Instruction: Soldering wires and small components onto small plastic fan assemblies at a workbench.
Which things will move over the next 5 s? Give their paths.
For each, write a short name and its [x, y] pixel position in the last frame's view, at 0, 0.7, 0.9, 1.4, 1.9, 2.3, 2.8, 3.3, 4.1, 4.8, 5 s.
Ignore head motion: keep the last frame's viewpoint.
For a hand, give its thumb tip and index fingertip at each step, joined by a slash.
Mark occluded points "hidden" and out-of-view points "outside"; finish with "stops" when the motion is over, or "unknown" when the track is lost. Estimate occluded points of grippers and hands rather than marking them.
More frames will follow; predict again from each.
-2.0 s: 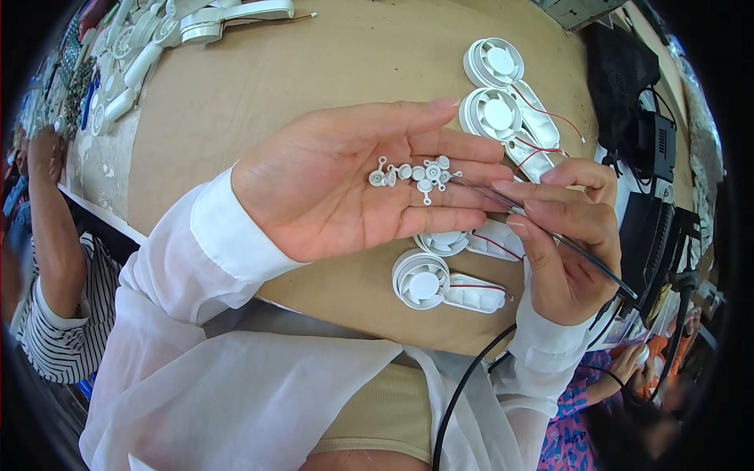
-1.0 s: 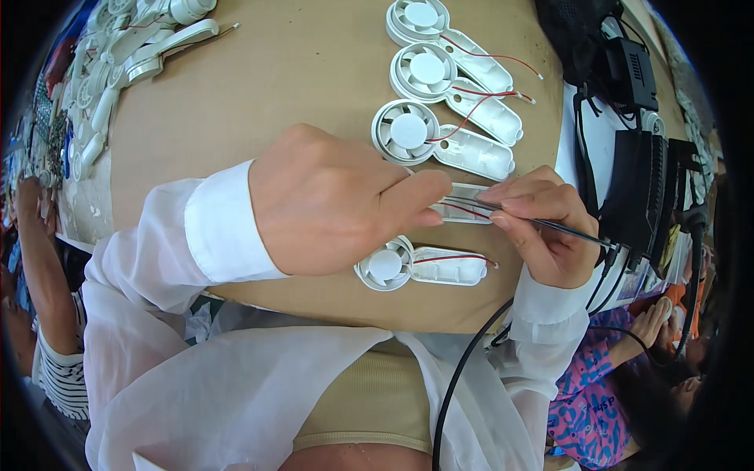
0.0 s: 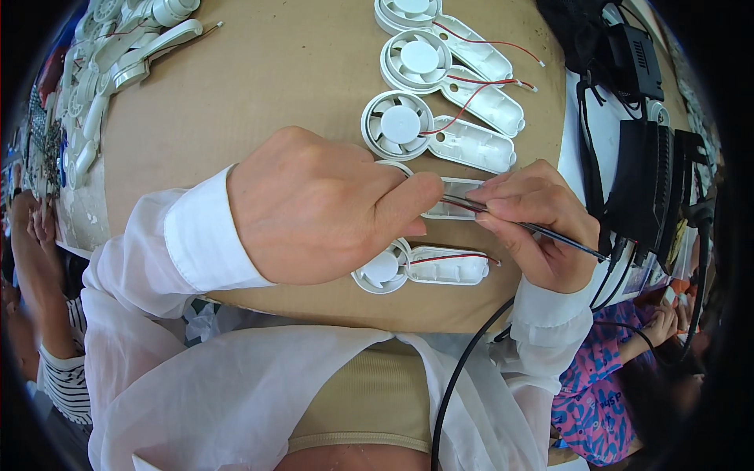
left hand: [395, 218]/[408, 189] [397, 214]/[413, 186] [398, 215]/[413, 187] [394, 209]/[417, 185] [388, 205]/[409, 184] [384, 202]/[405, 184] [382, 202]/[402, 184] [379, 201]/[400, 182] [375, 197]/[408, 184] [380, 192]/[418, 177] [377, 199]/[412, 184]

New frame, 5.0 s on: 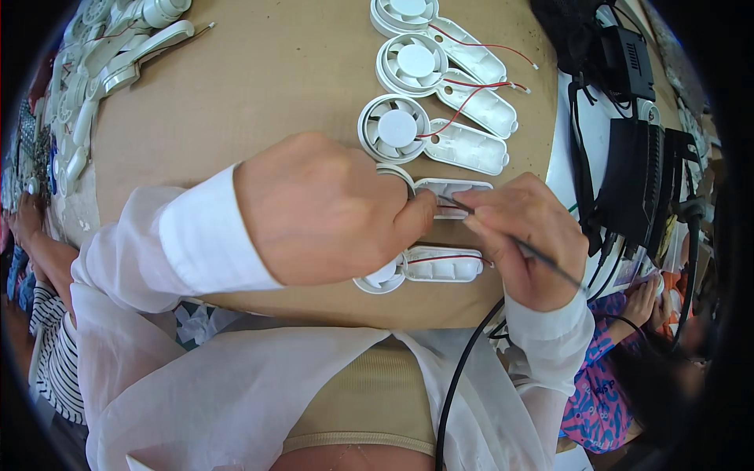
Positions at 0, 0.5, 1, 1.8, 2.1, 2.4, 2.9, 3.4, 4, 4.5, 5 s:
black metal tweezers: [516, 240] [662, 72] [595, 104] [646, 115] [645, 126] [646, 136] [674, 164] [617, 150] [553, 145] [552, 146] [558, 145]
handful of small white plastic buttons: hidden [418, 31] [433, 53] [448, 72] [429, 61] [441, 61] [528, 67] hidden hidden hidden hidden
small white plastic button: hidden hidden hidden [533, 45] [520, 35] [531, 38] [595, 54] [522, 117] hidden hidden hidden
left hand: [379, 204]/[412, 189] outside outside/[522, 36] [505, 5]/[538, 59] outside/[528, 39] [508, 3]/[529, 39] [562, 28]/[568, 59] [441, 89]/[483, 84] [410, 103]/[454, 95] [409, 109]/[447, 100] [399, 111]/[429, 111]
right hand: [473, 228]/[477, 226] [665, 94]/[657, 64] [553, 107]/[572, 80] [621, 117]/[642, 102] [614, 121]/[643, 105] [600, 118]/[629, 101] [636, 136]/[657, 127] [576, 150]/[600, 135] [510, 152]/[522, 134] [504, 148]/[515, 135] [513, 142]/[524, 134]

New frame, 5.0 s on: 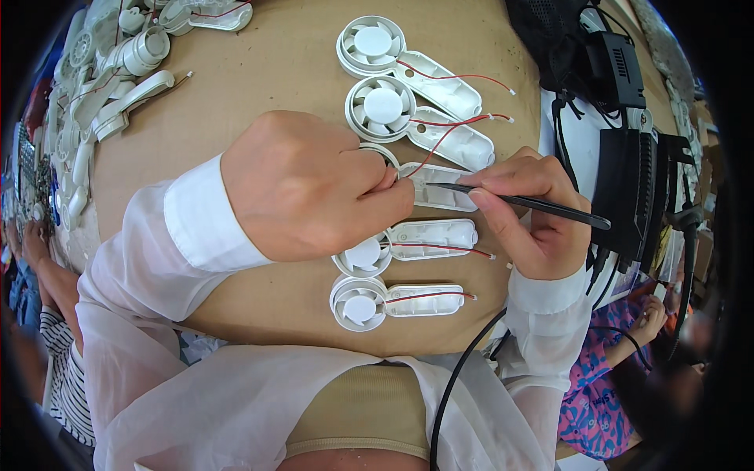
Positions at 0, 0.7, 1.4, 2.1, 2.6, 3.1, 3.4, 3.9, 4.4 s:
black metal tweezers: [522, 201] [504, 222] [535, 203] [610, 189] [621, 69] [595, 119] [594, 117] [590, 126] [603, 139]
handful of small white plastic buttons: hidden hidden hidden hidden [341, 12] [446, 82] [444, 89] [443, 103] [442, 101]
left hand: [355, 179]/[384, 176] [358, 174]/[381, 170] [380, 177]/[404, 175] [357, 199]/[384, 195] outside outside/[503, 64] outside/[511, 67] [468, 5]/[514, 75] outside/[515, 75]
right hand: [474, 200]/[482, 194] [461, 203]/[462, 200] [483, 202]/[489, 197] [553, 175]/[558, 164] [620, 68]/[601, 44] [564, 118]/[584, 88] [552, 121]/[583, 101] [545, 133]/[574, 112] [557, 140]/[589, 123]

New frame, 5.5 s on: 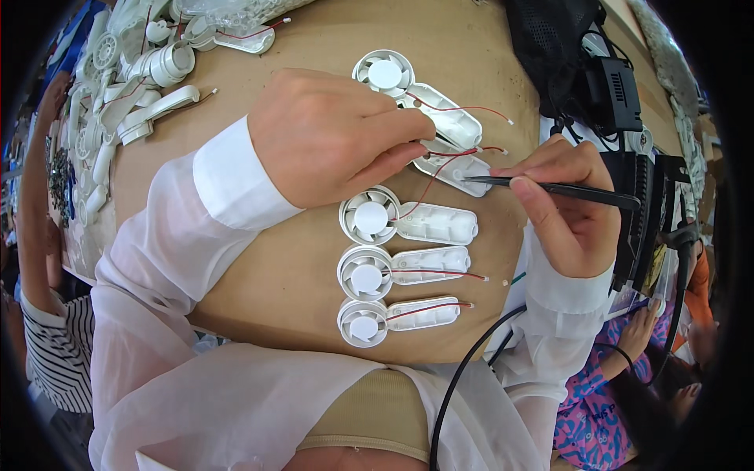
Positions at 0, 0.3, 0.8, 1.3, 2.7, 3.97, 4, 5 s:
black metal tweezers: [554, 188] [518, 179] [504, 176] [511, 174] [513, 164] [540, 94] [544, 91] [530, 171]
small white plastic button: [458, 175] [425, 163] hidden hidden hidden hidden hidden hidden
left hand: [390, 139]/[418, 127] [391, 156]/[405, 149] [367, 165]/[402, 161] [372, 169]/[400, 162] [370, 165]/[399, 155] [364, 100]/[372, 67] [356, 83]/[378, 62] [407, 16]/[450, 59]
right hand: [513, 192]/[521, 182] [482, 184]/[490, 171] [466, 182]/[474, 169] [476, 180]/[483, 167] [477, 165]/[487, 163] [529, 92]/[515, 82] [537, 89]/[523, 78] [475, 155]/[501, 143]

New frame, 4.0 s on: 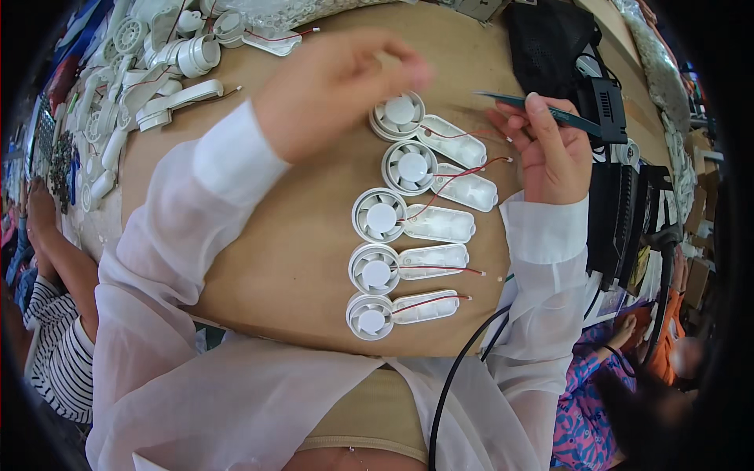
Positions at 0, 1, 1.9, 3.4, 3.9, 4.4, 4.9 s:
black metal tweezers: [542, 108] [533, 165] [565, 147] [520, 145] [496, 131] [496, 132] [506, 135]
handful of small white plastic buttons: hidden [431, 102] [420, 123] hidden hidden hidden hidden
small white plastic button: hidden [441, 102] [478, 99] [439, 132] [419, 116] hidden hidden
left hand: [400, 90]/[416, 75] [453, 44]/[477, 80] [468, 99]/[490, 98] [394, 82]/[413, 76] [389, 99]/[416, 94] [386, 114]/[408, 112] [386, 116]/[391, 110]
right hand: [536, 106]/[526, 97] [491, 154]/[513, 144] [540, 143]/[565, 136] [492, 149]/[501, 138] [466, 134]/[477, 126] [461, 134]/[473, 126] [471, 135]/[483, 130]

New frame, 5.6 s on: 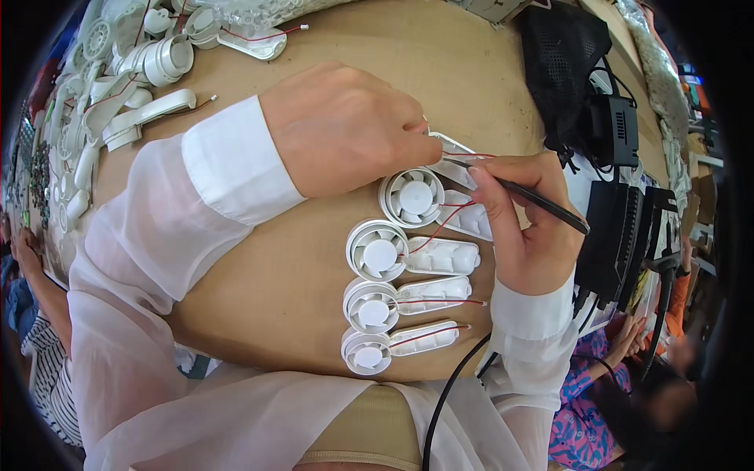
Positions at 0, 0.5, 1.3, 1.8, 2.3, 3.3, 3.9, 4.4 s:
black metal tweezers: [522, 192] [516, 175] [532, 180] [530, 194] [638, 187] [604, 179] [541, 193] [541, 193]
white fan housing with red wire: [441, 151] [432, 154] [449, 153] [455, 164] [439, 158] stops
left hand: [390, 147]/[417, 144] [389, 156]/[405, 150] [417, 156]/[448, 163] [427, 178]/[461, 186] [309, 58]/[342, 66] unknown
right hand: [479, 180]/[487, 177] [480, 174]/[489, 172] [513, 187]/[524, 189] [518, 213]/[530, 218] [634, 219]/[634, 205] [622, 230]/[623, 214] [574, 226]/[589, 200] [618, 374]/[625, 356]

